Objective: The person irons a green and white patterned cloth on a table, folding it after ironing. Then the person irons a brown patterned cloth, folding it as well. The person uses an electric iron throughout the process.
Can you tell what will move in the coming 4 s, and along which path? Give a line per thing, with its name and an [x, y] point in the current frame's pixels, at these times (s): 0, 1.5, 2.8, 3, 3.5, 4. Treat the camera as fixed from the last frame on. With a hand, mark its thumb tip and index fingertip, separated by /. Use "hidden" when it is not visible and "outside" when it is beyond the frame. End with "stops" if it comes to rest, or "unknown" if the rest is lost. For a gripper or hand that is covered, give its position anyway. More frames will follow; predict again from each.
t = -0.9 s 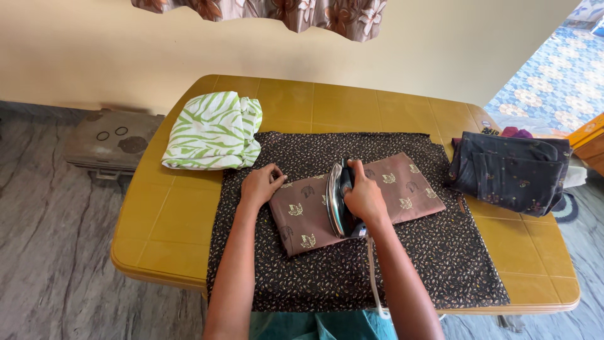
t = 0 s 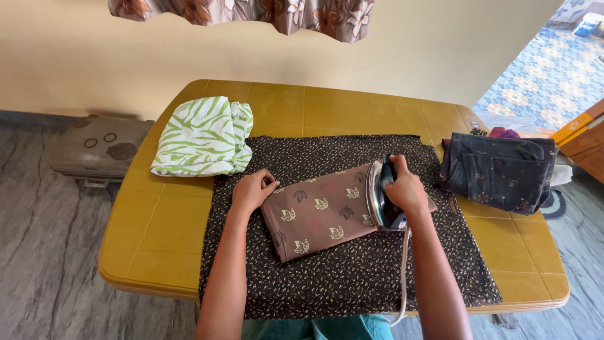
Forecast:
black and chrome electric iron: [385, 196] [443, 225] [452, 232] stops
brown leaf-patterned cloth: [340, 210] [340, 210] [341, 209] [346, 201] [303, 214] [303, 218]
left hand: [277, 185]/[270, 185] [285, 182]/[275, 184] [303, 200]/[299, 189] [302, 201]/[298, 191] [268, 163]/[285, 170] [286, 182]/[289, 180]
right hand: [390, 185]/[395, 157] [453, 218]/[453, 187] [406, 202]/[409, 198] [396, 187]/[410, 175] [320, 249]/[310, 229] [338, 243]/[318, 230]

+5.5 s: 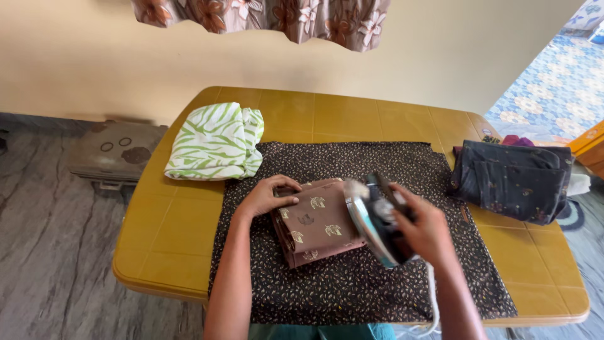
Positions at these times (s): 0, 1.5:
black and chrome electric iron: [379, 220] [325, 202]
left hand: [298, 203]/[299, 191] [283, 204]/[290, 178]
right hand: [395, 214]/[396, 183] [332, 191]/[322, 163]

